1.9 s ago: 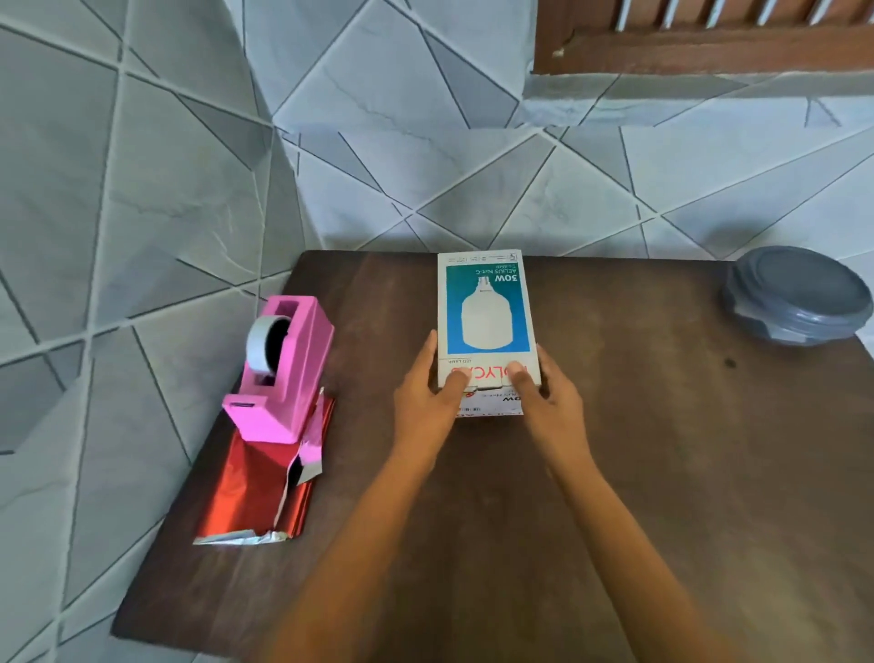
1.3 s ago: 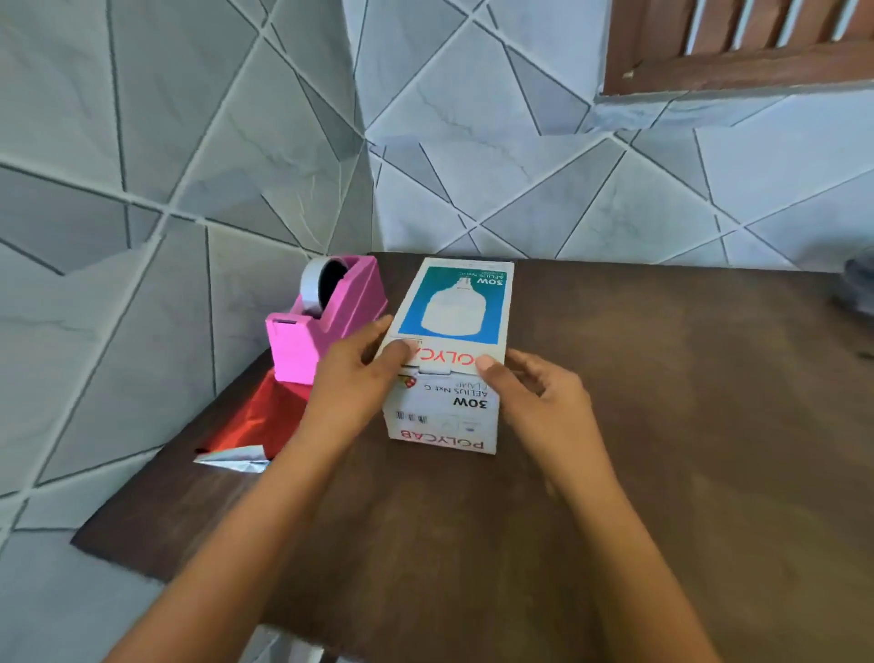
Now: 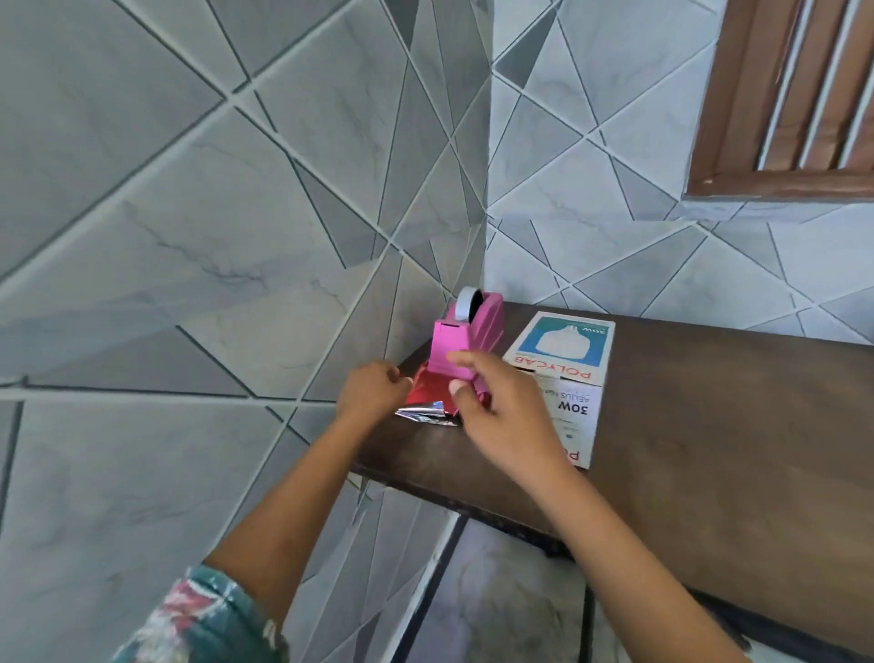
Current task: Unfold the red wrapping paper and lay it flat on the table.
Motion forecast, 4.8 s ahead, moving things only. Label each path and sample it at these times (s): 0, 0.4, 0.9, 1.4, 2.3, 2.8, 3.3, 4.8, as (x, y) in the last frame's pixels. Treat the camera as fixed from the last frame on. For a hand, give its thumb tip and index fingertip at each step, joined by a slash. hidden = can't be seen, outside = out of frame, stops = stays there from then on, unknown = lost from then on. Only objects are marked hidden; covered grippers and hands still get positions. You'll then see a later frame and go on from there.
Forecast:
white and teal light bulb box: (563, 383) (563, 383) (563, 383) (563, 383) (563, 383) (563, 383) (563, 383) (435, 396)
red and silver foil wrapping paper: (430, 401) (446, 397) (429, 392) (408, 400) (742, 279) (754, 463) stops
pink tape dispenser: (467, 335) (465, 332) (464, 332) (464, 331) (477, 335) (477, 335) (480, 323) (487, 322)
left hand: (408, 380)/(401, 385) (418, 394)/(401, 394) (401, 388)/(399, 382) (370, 393)/(371, 384) (684, 262)/(700, 250) (708, 452)/(697, 439) (539, 339)/(517, 317) (390, 362)/(371, 349)
right hand: (448, 380)/(440, 351) (441, 356)/(447, 310) (458, 374)/(453, 324) (450, 369)/(455, 323) (804, 295)/(801, 261) (800, 470)/(803, 441) (616, 391)/(622, 361) (468, 411)/(470, 387)

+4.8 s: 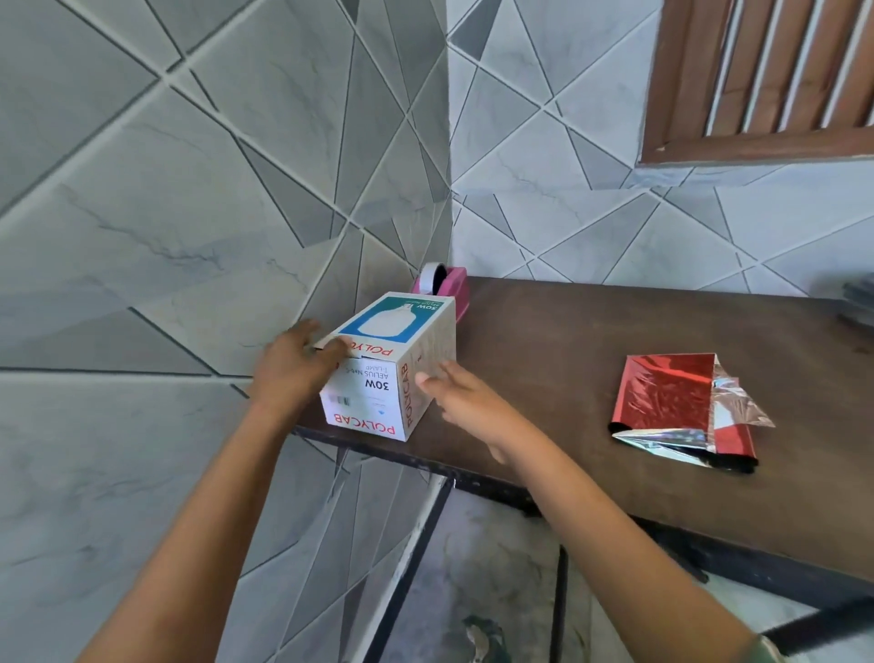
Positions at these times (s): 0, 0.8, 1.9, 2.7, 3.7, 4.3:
white and teal light bulb box: (389, 362) (365, 355) stops
red and silver foil wrapping paper: (683, 409) (678, 402) (659, 399) (640, 397) (641, 367) (620, 384)
left hand: (344, 334)/(327, 323) (715, 429)/(680, 406) (610, 360)/(618, 357) (638, 373)/(617, 337) (553, 280)/(550, 278) (547, 330)/(549, 310)
right hand: (418, 373)/(423, 352) (716, 429)/(733, 424) (717, 391)/(724, 365) (756, 370)/(724, 357) (643, 413)/(642, 381) (646, 407)/(637, 375)

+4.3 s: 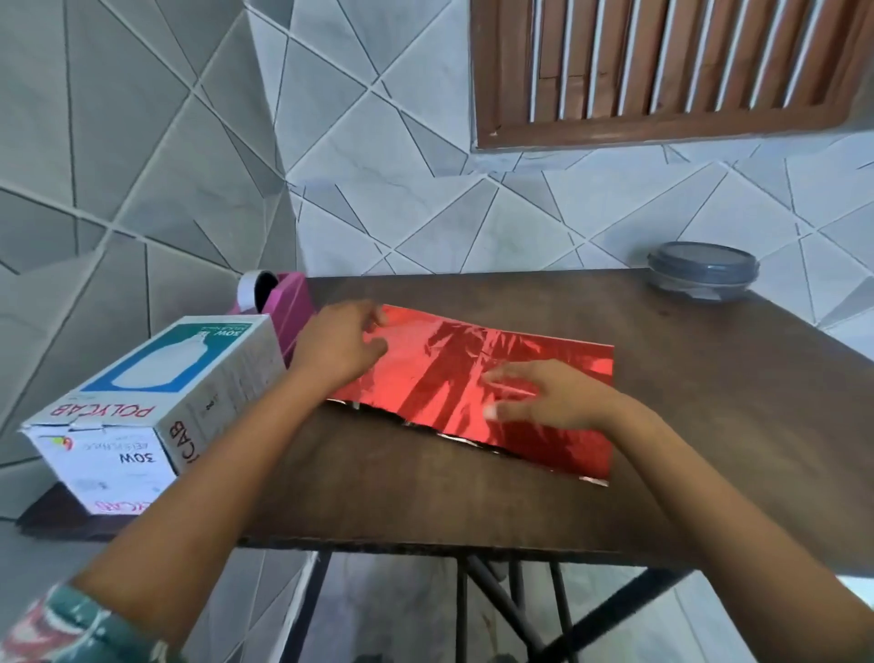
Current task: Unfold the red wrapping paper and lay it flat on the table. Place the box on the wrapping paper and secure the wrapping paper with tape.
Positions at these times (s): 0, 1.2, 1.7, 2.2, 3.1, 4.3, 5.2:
white and teal light bulb box: (157, 407) (157, 407) (157, 407) (157, 407) (157, 407) (182, 411) (440, 322)
red and silver foil wrapping paper: (464, 387) (469, 402) (464, 334) (492, 353) (479, 394) (480, 417) (480, 417)
left hand: (383, 340)/(384, 317) (395, 341)/(411, 331) (406, 229)/(407, 214) (445, 262)/(449, 229) (439, 390)/(442, 372) (93, 326)/(91, 316) (379, 289)/(389, 296)
right hand: (487, 410)/(479, 374) (516, 329)/(511, 327) (461, 405)/(453, 386) (492, 416)/(483, 364) (509, 454)/(503, 382) (174, 403)/(202, 364) (413, 313)/(451, 305)

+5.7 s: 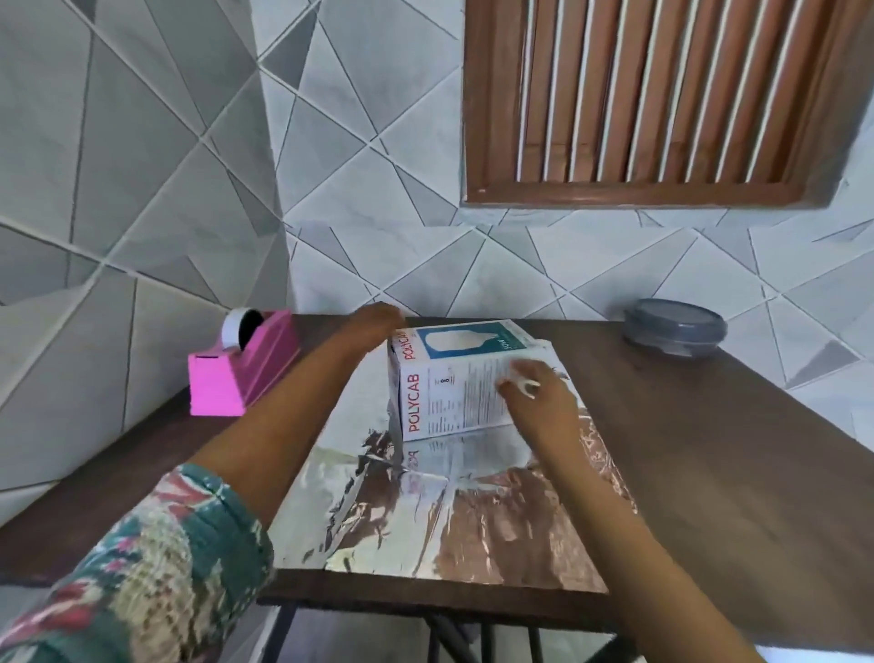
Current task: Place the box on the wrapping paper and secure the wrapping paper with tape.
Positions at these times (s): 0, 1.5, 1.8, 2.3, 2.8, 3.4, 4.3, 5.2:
white and teal light bulb box: (467, 379) (449, 381) (449, 381) (442, 380) (441, 378) (438, 378) (456, 382) (462, 390)
red and silver foil wrapping paper: (457, 465) (457, 465) (457, 465) (436, 450) (455, 453) (439, 436) (441, 442) (447, 457)
left hand: (408, 314)/(404, 319) (373, 427)/(382, 386) (340, 392)/(344, 368) (361, 362)/(357, 374) (387, 354)/(373, 361) (364, 323)/(372, 315) (344, 295)/(346, 290) (323, 333)/(344, 336)
right hand: (498, 377)/(513, 358) (519, 434)/(519, 406) (545, 375)/(545, 360) (431, 342)/(438, 332) (429, 338)/(436, 334) (433, 342)/(441, 346) (449, 342)/(451, 337) (460, 367)/(461, 337)

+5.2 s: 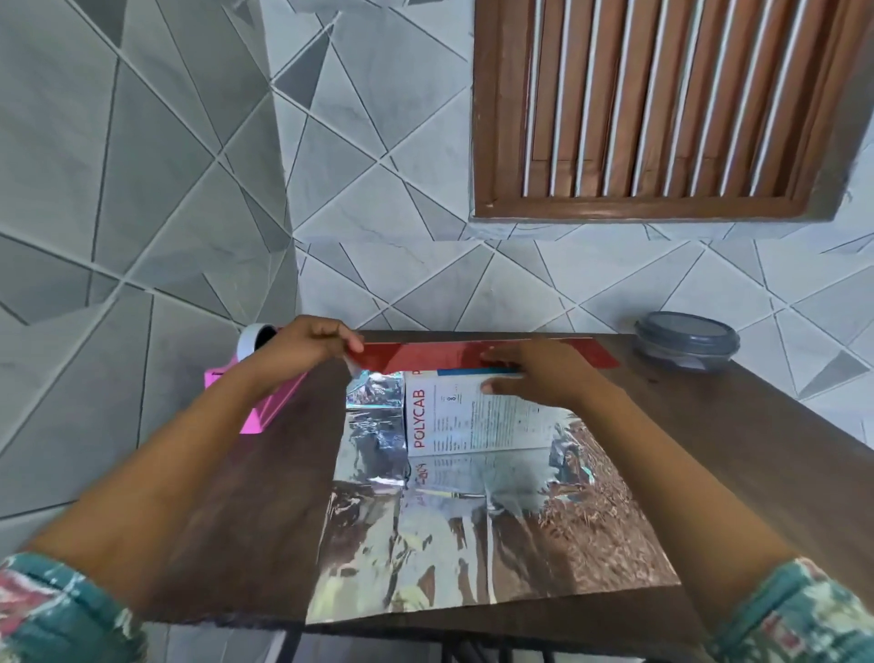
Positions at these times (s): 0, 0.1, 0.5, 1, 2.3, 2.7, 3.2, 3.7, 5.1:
white and teal light bulb box: (481, 406) (479, 405) (474, 406) (464, 404) (459, 406) (461, 405) (464, 405) (458, 388) (463, 411)
left hand: (341, 349)/(362, 352) (337, 343)/(368, 348) (443, 535)/(445, 499) (393, 523)/(411, 484) (425, 390)/(432, 344) (383, 373)/(373, 387) (411, 367)/(409, 383) (398, 408)/(392, 394) (438, 389)/(451, 349)
right hand: (480, 383)/(479, 352) (482, 381)/(480, 351) (475, 378)/(477, 348) (460, 374)/(467, 356) (469, 389)/(470, 346) (472, 373)/(485, 370) (475, 363)/(480, 339) (461, 370)/(463, 323) (478, 458)/(486, 390)

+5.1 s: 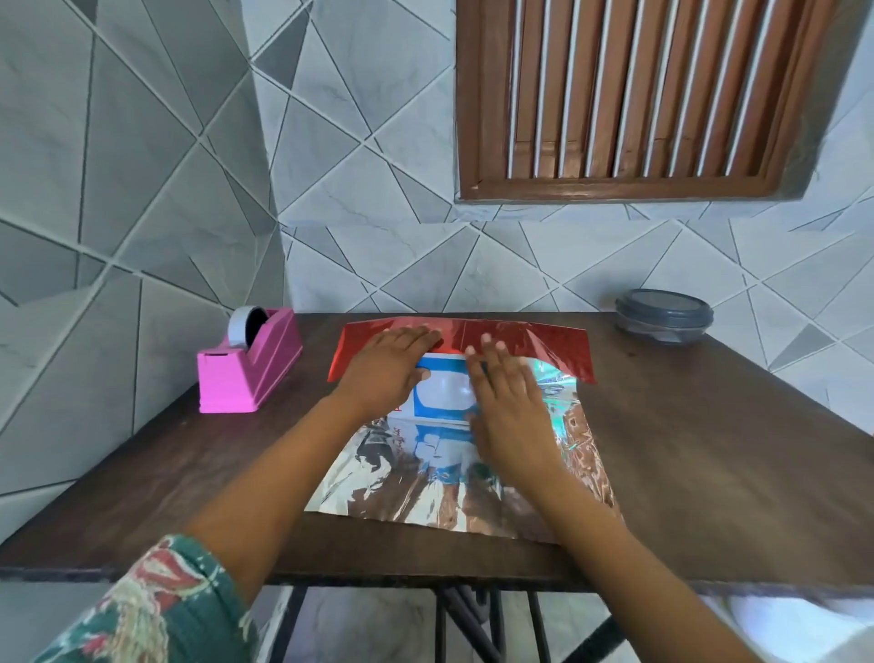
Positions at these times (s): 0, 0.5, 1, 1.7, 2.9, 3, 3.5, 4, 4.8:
left hand: (427, 363)/(438, 324) (429, 357)/(439, 323) (422, 365)/(432, 331) (432, 360)/(440, 324) (443, 373)/(451, 337) (443, 374)/(449, 337) (412, 374)/(426, 332) (400, 369)/(424, 327) (354, 389)/(346, 380)
right hand: (466, 427)/(473, 362) (426, 516)/(412, 462) (441, 528)/(422, 470) (427, 513)/(413, 462) (426, 514)/(412, 463) (427, 513)/(413, 462) (425, 515)/(413, 462) (469, 380)/(463, 329) (438, 402)/(446, 345)

